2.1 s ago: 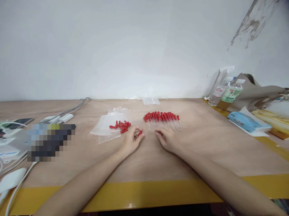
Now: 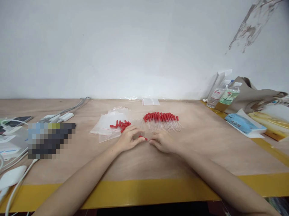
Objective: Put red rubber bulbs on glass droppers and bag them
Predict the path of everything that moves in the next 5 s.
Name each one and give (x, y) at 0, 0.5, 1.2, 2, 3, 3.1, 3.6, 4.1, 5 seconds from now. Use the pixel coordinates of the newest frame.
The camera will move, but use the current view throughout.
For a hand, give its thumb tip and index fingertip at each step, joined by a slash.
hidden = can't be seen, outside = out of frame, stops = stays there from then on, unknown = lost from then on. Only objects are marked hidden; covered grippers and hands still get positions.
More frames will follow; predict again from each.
red rubber bulb: (144, 138) (149, 116) hidden hidden hidden hidden hidden hidden hidden
clear glass dropper tube: (150, 140) (151, 122) hidden hidden hidden hidden hidden hidden hidden
red rubber bulb: hidden hidden (122, 123) (140, 132) (140, 134) (140, 134) (142, 139) (143, 142) (154, 111)
clear glass dropper tube: hidden hidden hidden (152, 133) (149, 137) (149, 137) (151, 140) (151, 142) (157, 119)
left hand: (143, 137)/(143, 132) (127, 128)/(124, 123) (123, 124)/(124, 124) (143, 134)/(141, 132) (143, 134)/(143, 134) (143, 135)/(144, 135) (146, 140)/(146, 140) (147, 143)/(148, 143) (118, 122)/(118, 118)
right hand: (150, 139)/(150, 143) (151, 118)/(154, 121) (142, 126)/(144, 128) (155, 135)/(151, 133) (152, 139)/(148, 138) (152, 139)/(148, 138) (155, 140)/(152, 141) (153, 141)/(153, 145) (156, 116)/(157, 120)

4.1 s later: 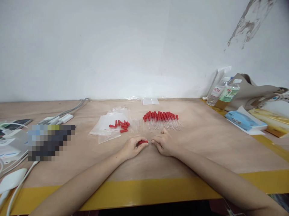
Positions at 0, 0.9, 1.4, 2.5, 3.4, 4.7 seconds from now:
red rubber bulb: (143, 142) (154, 111) hidden hidden hidden hidden
clear glass dropper tube: (151, 142) (157, 118) hidden hidden hidden hidden
red rubber bulb: (112, 127) (114, 125) (114, 124) (144, 134) (142, 134) (142, 136)
left hand: (147, 143)/(148, 143) (118, 122)/(117, 118) (116, 123)/(117, 122) (143, 133)/(145, 134) (146, 136)/(145, 136) (146, 138)/(146, 136)
right hand: (153, 141)/(153, 144) (155, 115)/(157, 120) (145, 122)/(148, 124) (157, 135)/(154, 135) (153, 139)/(152, 140) (153, 136)/(151, 138)

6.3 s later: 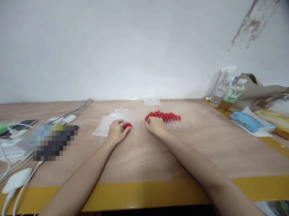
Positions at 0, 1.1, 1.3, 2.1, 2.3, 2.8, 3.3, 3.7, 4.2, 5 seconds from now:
red rubber bulb: hidden (131, 124) (141, 130) (143, 134) (143, 134) (145, 140) (144, 141) (145, 142) (165, 112) (164, 112)
clear glass dropper tube: hidden (158, 129) (157, 128) (153, 135) (152, 135) (153, 140) (152, 141) (152, 142) (167, 121) (166, 121)
left hand: (129, 127)/(128, 124) (135, 126)/(136, 124) (141, 132)/(142, 132) (146, 135)/(146, 132) (146, 136)/(146, 133) (148, 141)/(150, 141) (149, 143)/(149, 143) (149, 142)/(150, 142) (133, 133)/(132, 129) (132, 131)/(129, 132)
right hand: (146, 121)/(149, 123) (160, 130)/(157, 130) (162, 132)/(158, 129) (155, 138)/(153, 137) (155, 138)/(152, 138) (155, 139)/(152, 140) (154, 141)/(154, 144) (152, 141)/(153, 145) (166, 118)/(165, 121) (162, 115)/(163, 117)

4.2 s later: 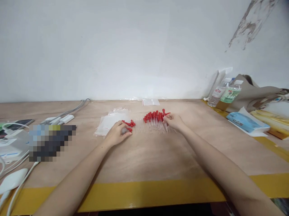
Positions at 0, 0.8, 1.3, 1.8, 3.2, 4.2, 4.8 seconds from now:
red rubber bulb: hidden hidden (128, 128) (134, 130) (141, 140) (148, 112) hidden
clear glass dropper tube: hidden hidden hidden (146, 125) (149, 139) (151, 120) hidden
left hand: (131, 133)/(131, 129) (130, 131)/(127, 132) (131, 128)/(132, 127) (137, 131)/(137, 130) (144, 141)/(144, 141) (130, 130)/(131, 129) (129, 128)/(130, 128)
right hand: (165, 118)/(164, 121) (160, 116)/(161, 117) (144, 126)/(144, 125) (148, 128)/(146, 126) (150, 139)/(150, 142) (150, 118)/(151, 121) (144, 121)/(147, 122)

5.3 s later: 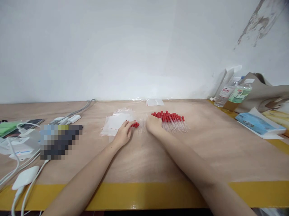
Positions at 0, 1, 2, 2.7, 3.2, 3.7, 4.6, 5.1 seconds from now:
red rubber bulb: (132, 126) (144, 134) (146, 140) (147, 137) (149, 115) hidden hidden hidden
clear glass dropper tube: hidden (155, 135) (155, 140) (154, 142) (151, 123) hidden hidden hidden
red rubber bulb: hidden hidden hidden hidden hidden (133, 124) (132, 124) (145, 131)
clear glass dropper tube: hidden hidden hidden hidden hidden hidden (154, 121) (157, 133)
left hand: (132, 127)/(136, 123) (146, 135)/(147, 134) (150, 141)/(150, 142) (148, 139)/(149, 134) (132, 127)/(134, 123) (134, 126)/(135, 122) (135, 125)/(136, 121) (146, 133)/(147, 132)

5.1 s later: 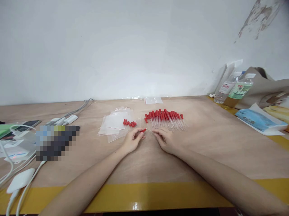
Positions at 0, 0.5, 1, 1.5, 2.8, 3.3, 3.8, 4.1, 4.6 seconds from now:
red rubber bulb: (142, 131) (142, 134) (143, 140) (144, 142) hidden hidden hidden hidden hidden
clear glass dropper tube: (154, 132) (151, 136) (152, 140) (152, 141) hidden hidden hidden hidden hidden
red rubber bulb: hidden hidden hidden hidden (129, 124) (128, 123) (127, 121) (143, 131) (143, 132)
clear glass dropper tube: hidden hidden hidden hidden hidden hidden (150, 121) (157, 132) (154, 134)
left hand: (144, 133)/(145, 132) (145, 135)/(146, 136) (147, 141)/(148, 142) (148, 143)/(149, 143) (130, 126)/(131, 125) (127, 125)/(128, 124) (128, 123)/(130, 120) (142, 132)/(144, 130) (144, 134)/(146, 132)
right hand: (156, 135)/(151, 133) (154, 138)/(150, 137) (156, 138)/(153, 140) (154, 140)/(153, 145) (143, 121)/(145, 121) (136, 124)/(140, 122) (151, 122)/(151, 122) (159, 134)/(155, 132) (157, 136)/(153, 134)

